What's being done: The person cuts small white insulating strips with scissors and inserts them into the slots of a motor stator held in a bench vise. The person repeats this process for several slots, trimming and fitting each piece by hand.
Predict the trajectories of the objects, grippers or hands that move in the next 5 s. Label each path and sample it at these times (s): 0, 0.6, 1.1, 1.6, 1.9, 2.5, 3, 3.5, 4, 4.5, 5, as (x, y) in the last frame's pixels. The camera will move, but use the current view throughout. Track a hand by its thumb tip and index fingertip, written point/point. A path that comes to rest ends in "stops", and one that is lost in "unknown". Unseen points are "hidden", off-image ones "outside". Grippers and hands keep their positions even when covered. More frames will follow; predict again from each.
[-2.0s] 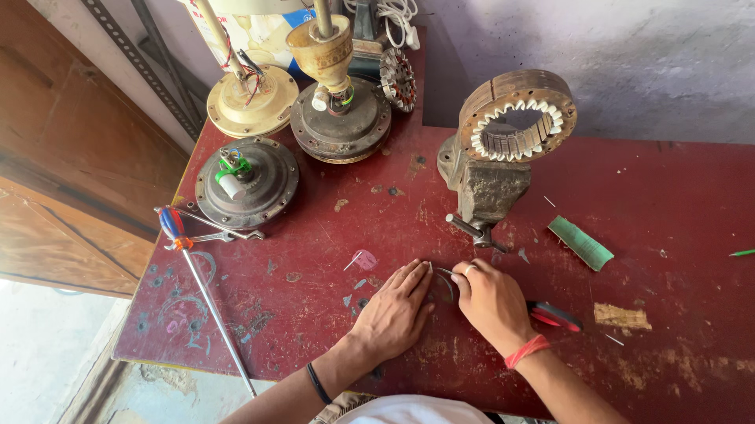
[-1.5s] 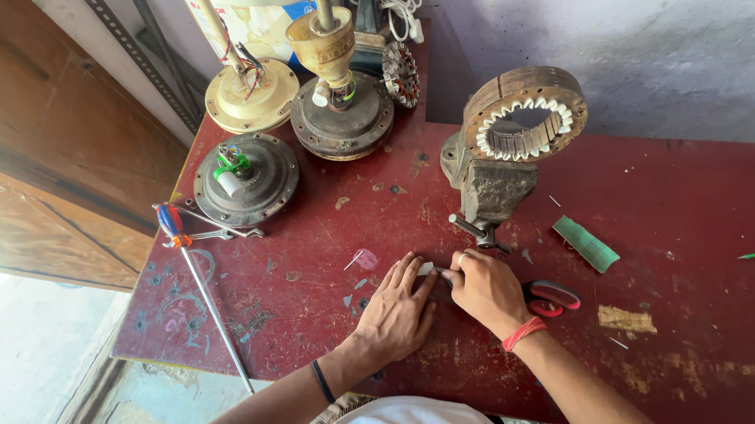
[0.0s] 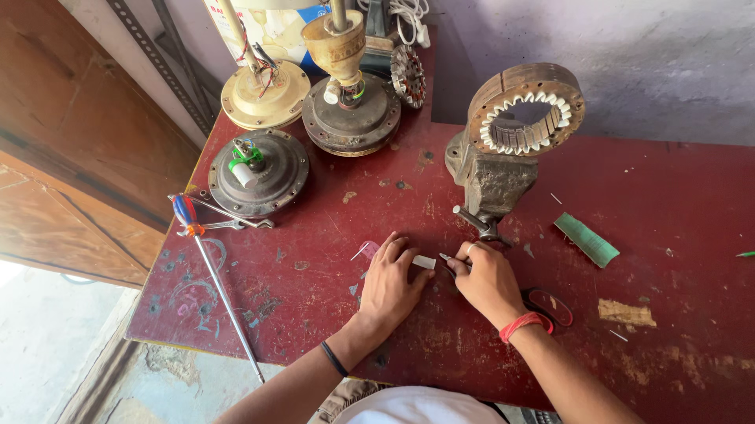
left hand: (431, 273)/(417, 251) (430, 272)/(416, 207) (457, 270)/(414, 199) (436, 273)/(403, 191) (436, 274)/(404, 192) (442, 259)/(421, 190) (443, 261)/(421, 190) (445, 260)/(423, 192) (446, 257)/(421, 194) (444, 259)/(425, 196) (429, 265)/(429, 246)
right hand: (453, 259)/(461, 264) (453, 270)/(461, 271) (453, 262)/(458, 265) (453, 272)/(462, 276) (454, 271)/(462, 274) (453, 270)/(462, 274) (453, 271)/(459, 271) (452, 273)/(456, 273) (455, 267)/(462, 269) (454, 275)/(457, 276) (457, 273)/(465, 276)

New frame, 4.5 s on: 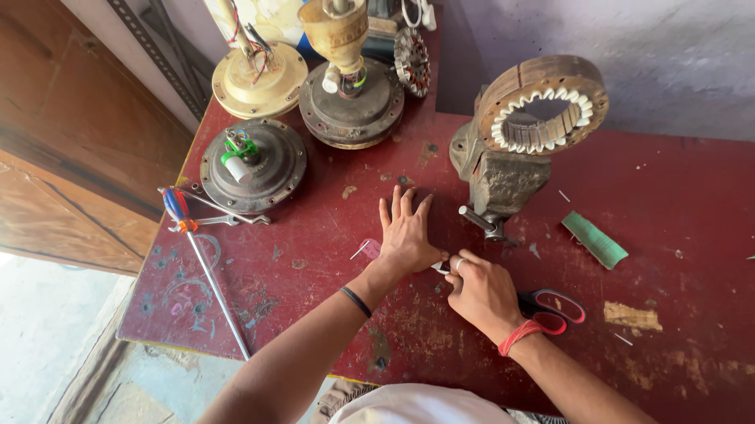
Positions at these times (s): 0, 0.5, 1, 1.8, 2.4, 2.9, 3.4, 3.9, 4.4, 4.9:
scissors with red and black handles: (521, 302) (525, 312) (526, 311) (516, 281) (516, 279) (521, 288) (595, 324) (622, 325) stops
small white insulating strip: (438, 265) (433, 255) (430, 262) (433, 256) (434, 257) (437, 255) (434, 260) (483, 233) (496, 222) (502, 224)
left hand: (445, 260)/(426, 194) (429, 266)/(430, 247) (425, 274)/(431, 249) (425, 266)/(411, 194) (423, 265)/(413, 198) (429, 266)/(423, 198) (431, 270)/(434, 249) (472, 224)/(480, 227) (495, 240)/(506, 206) (496, 222)/(495, 216)
right hand: (454, 277)/(458, 278) (458, 275)/(466, 279) (460, 273)/(459, 270) (456, 266)/(455, 261) (455, 266)/(456, 259) (458, 273)/(457, 268) (525, 282)/(519, 280) (494, 254)/(491, 236) (513, 226)/(504, 219) (511, 225)/(516, 202)

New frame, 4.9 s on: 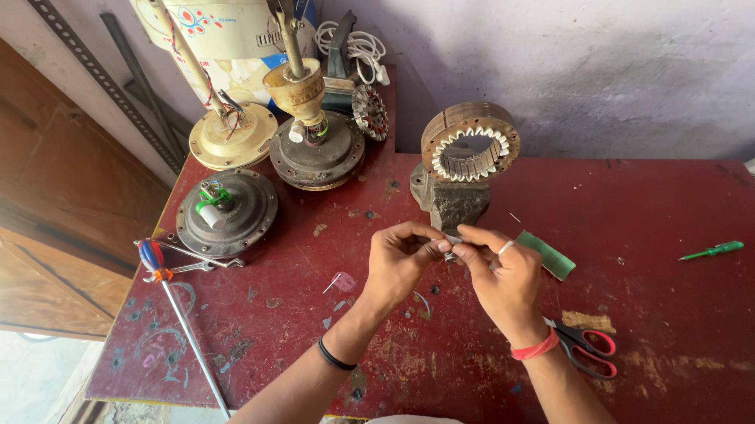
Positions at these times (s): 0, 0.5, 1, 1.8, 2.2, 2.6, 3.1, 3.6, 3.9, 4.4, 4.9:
small white insulating strip: (452, 245) (446, 245) (457, 246) (505, 177) (499, 169) stops
left hand: (447, 244)/(446, 238) (440, 246)/(439, 222) (445, 245)/(449, 236) (387, 241)/(386, 237) stops
right hand: (458, 245)/(460, 225) (447, 256)/(447, 232) (451, 254)/(450, 239) (510, 185)/(513, 181) (503, 175)/(504, 172) (495, 171)/(496, 168) (505, 181)/(507, 172) (498, 174)/(503, 166) (504, 175)/(508, 169) (498, 176)/(513, 139) (498, 175)/(512, 140)

